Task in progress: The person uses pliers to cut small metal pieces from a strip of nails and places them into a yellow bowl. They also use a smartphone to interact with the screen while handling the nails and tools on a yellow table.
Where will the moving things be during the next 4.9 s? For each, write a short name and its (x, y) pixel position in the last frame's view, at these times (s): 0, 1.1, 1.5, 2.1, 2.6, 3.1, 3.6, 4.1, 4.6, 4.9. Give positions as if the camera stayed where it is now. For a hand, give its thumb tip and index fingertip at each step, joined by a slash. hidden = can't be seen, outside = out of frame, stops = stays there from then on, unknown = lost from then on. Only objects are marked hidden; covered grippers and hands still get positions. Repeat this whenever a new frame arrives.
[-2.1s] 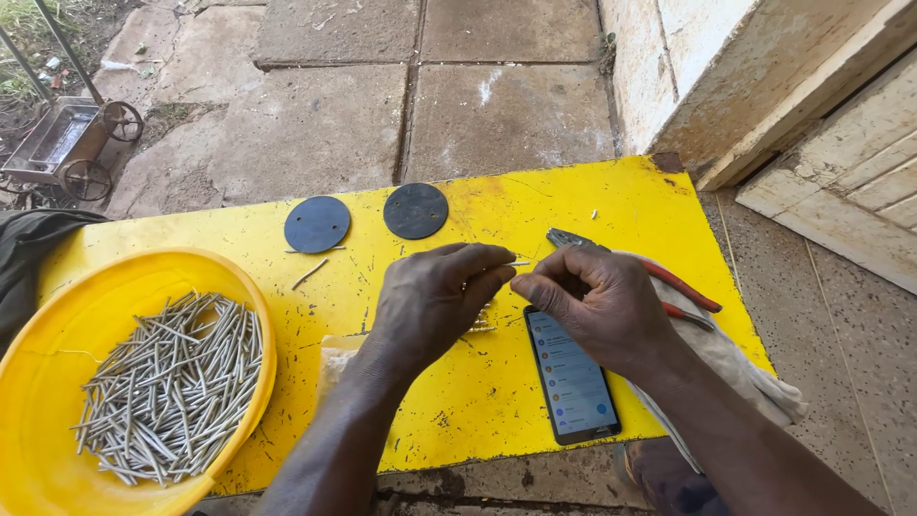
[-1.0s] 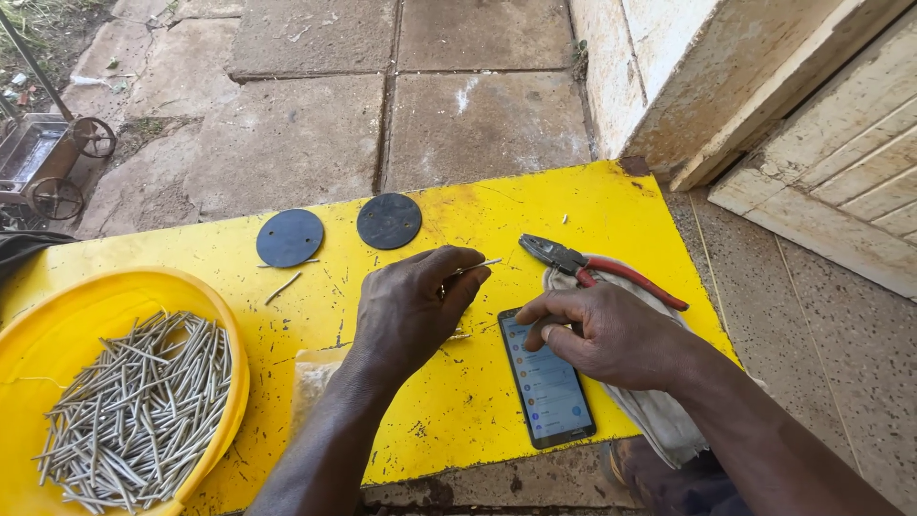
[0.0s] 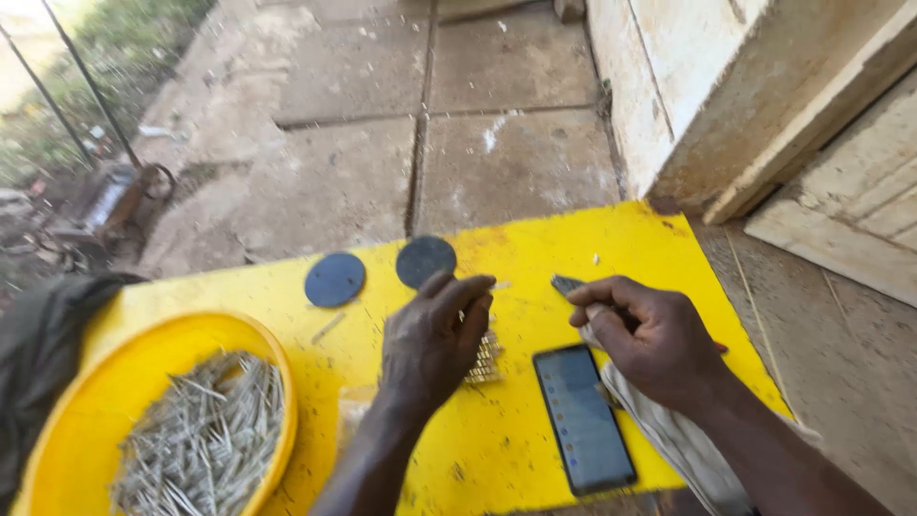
thin silver metal pin: (491, 288) (527, 286) (514, 312) (415, 394) (424, 408) (435, 384) (444, 385) (438, 388) (436, 383) (447, 379)
small clear plastic bag of beads: (354, 414) (354, 414) (370, 437) (383, 397) (384, 402) (395, 392) (407, 380) stops
left hand: (487, 297)/(492, 283) (396, 295)/(402, 265) (383, 445)/(353, 430) (377, 384)/(373, 372) (389, 395)/(398, 387) (399, 405)/(405, 388) (415, 407)/(421, 385) (417, 407)/(420, 388) (414, 396)/(415, 385) (417, 399)/(419, 384)
right hand: (595, 314)/(574, 299) (543, 301)/(554, 308) (523, 323)/(533, 328) (424, 399)/(413, 382) (433, 416)/(429, 406) (451, 385)/(448, 381) (457, 387)/(453, 379) (440, 390)/(437, 380) (448, 381)/(446, 374) (465, 379)/(466, 376)

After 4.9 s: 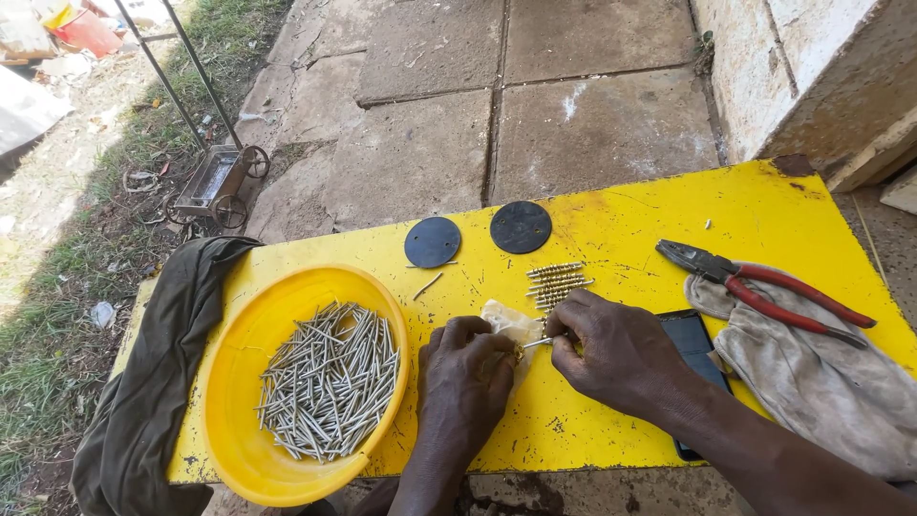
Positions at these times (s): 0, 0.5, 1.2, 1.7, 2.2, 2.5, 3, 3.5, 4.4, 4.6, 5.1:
thin silver metal pin: (542, 341) (537, 346) (524, 329) (523, 337) (536, 330) (549, 322) (547, 331) (572, 331) (556, 328) (544, 339) (520, 342)
small clear plastic bag of beads: (512, 333) (513, 330) (508, 339) (508, 339) (508, 335) (509, 334) (493, 335) (490, 328) (491, 333) (491, 340) (491, 340)
left hand: (512, 358)/(513, 344) (514, 360)/(518, 348) (499, 339)/(500, 335) (497, 349)/(500, 346) (505, 365)/(517, 349) (516, 365)/(520, 355) (498, 355)/(493, 353) (507, 351)/(506, 340) (497, 347)/(496, 343) stops
right hand: (560, 342)/(561, 339) (551, 341)/(549, 341) (545, 327)/(542, 328) (536, 335)/(531, 332) (555, 333)/(555, 334) (565, 329)/(566, 330) (567, 337)/(567, 339) (594, 336)/(593, 338) (577, 333)/(576, 331) (565, 343)/(565, 340) (542, 347)/(542, 345)

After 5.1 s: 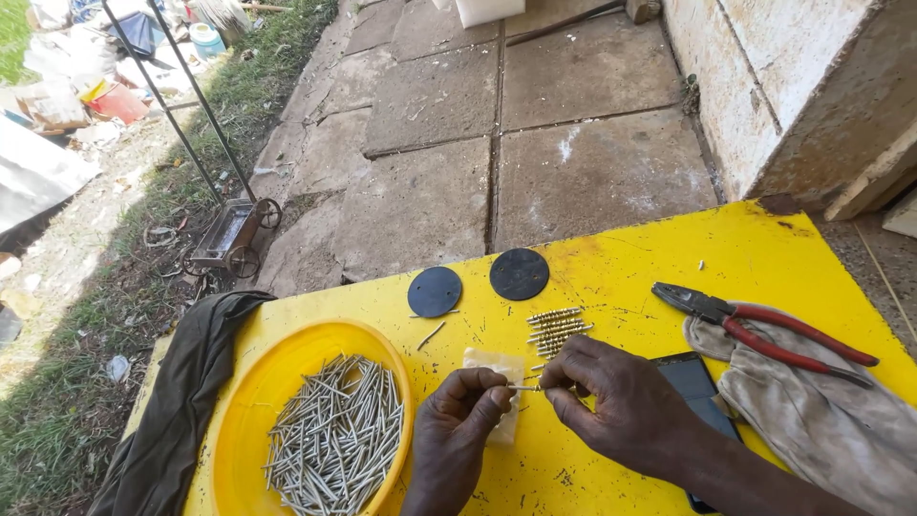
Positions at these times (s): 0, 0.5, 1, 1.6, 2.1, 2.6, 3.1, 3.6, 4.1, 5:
thin silver metal pin: (529, 387) (526, 385) (537, 378) (536, 380) (534, 380) (537, 382) (539, 388) (537, 388) (537, 390) (542, 374)
left hand: (506, 392)/(501, 384) (492, 383)/(500, 369) (505, 412)/(510, 397) (496, 408)/(502, 394) (490, 412)/(505, 405) (511, 410)/(510, 393) (505, 394)/(504, 394) (521, 402)/(516, 382) (523, 399)/(515, 384) (504, 400)/(514, 385)
right hand: (551, 393)/(550, 390) (545, 389)/(539, 382) (554, 387)/(552, 378) (553, 384)/(547, 376) (553, 385)/(550, 380) (556, 387)/(553, 381) (554, 386)/(552, 382) (554, 388)/(549, 381) (554, 392)/(547, 384) (561, 377)/(553, 370)

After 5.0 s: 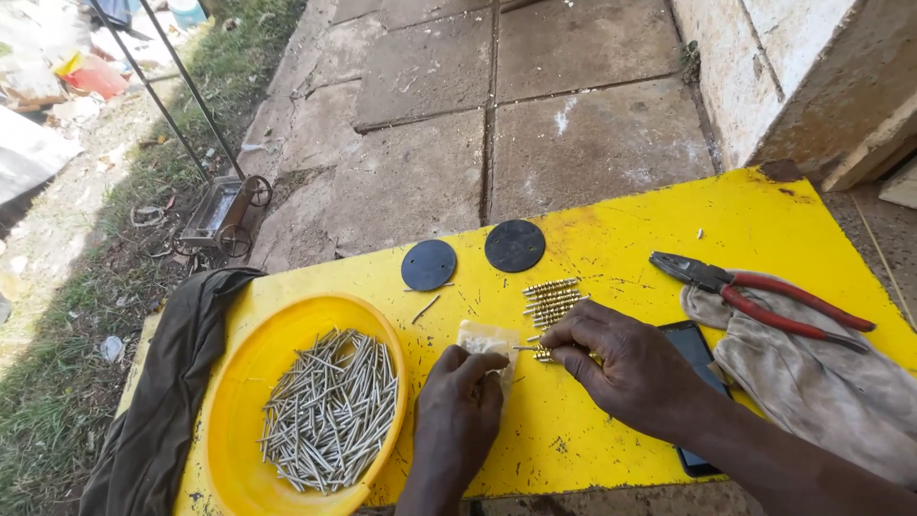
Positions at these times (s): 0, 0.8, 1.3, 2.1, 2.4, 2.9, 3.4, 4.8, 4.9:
right hand: (553, 351)/(546, 344) (556, 357)/(549, 353) (557, 358)/(551, 352) (552, 362)/(548, 355) (559, 358)/(557, 354) (551, 364)/(547, 357) (547, 367)/(543, 350) (558, 365)/(557, 362) (558, 364)/(557, 361)

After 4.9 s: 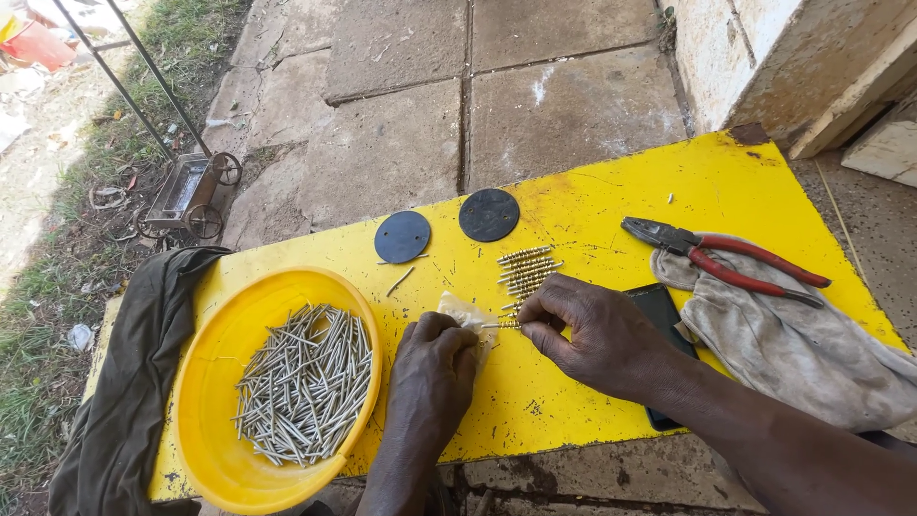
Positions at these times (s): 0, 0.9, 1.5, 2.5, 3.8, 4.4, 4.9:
left hand: (475, 346)/(475, 334) (483, 335)/(483, 324) (462, 327)/(470, 302) (480, 340)/(480, 330) (471, 353)/(475, 338) (471, 352)/(487, 341) (478, 358)/(490, 341)

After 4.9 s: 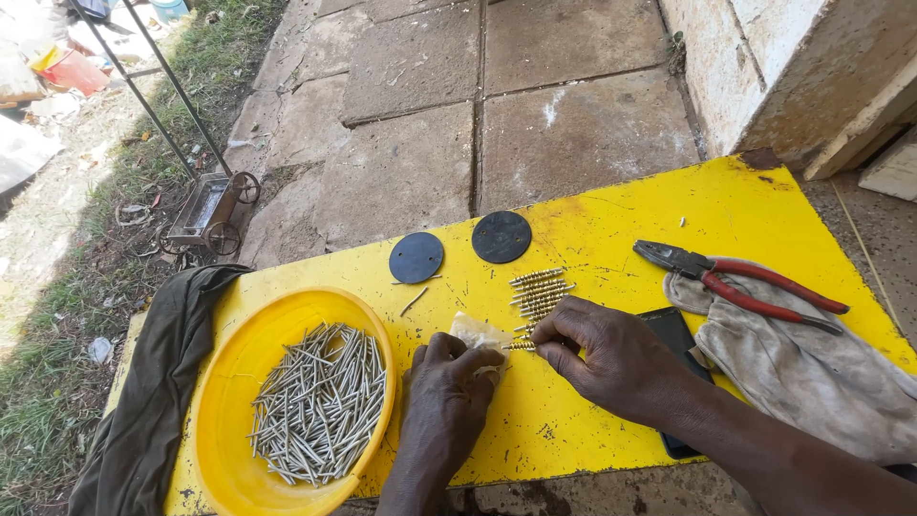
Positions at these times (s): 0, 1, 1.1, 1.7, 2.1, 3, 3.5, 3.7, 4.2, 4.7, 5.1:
left hand: (491, 378)/(503, 361) (493, 365)/(496, 357) (489, 359)/(493, 351) (496, 354)/(498, 346) (498, 357)/(500, 353) (495, 375)/(498, 357) (482, 374)/(497, 375) (488, 377)/(497, 366) (493, 371)/(495, 359) (502, 363)/(504, 348) (488, 346)/(489, 343)

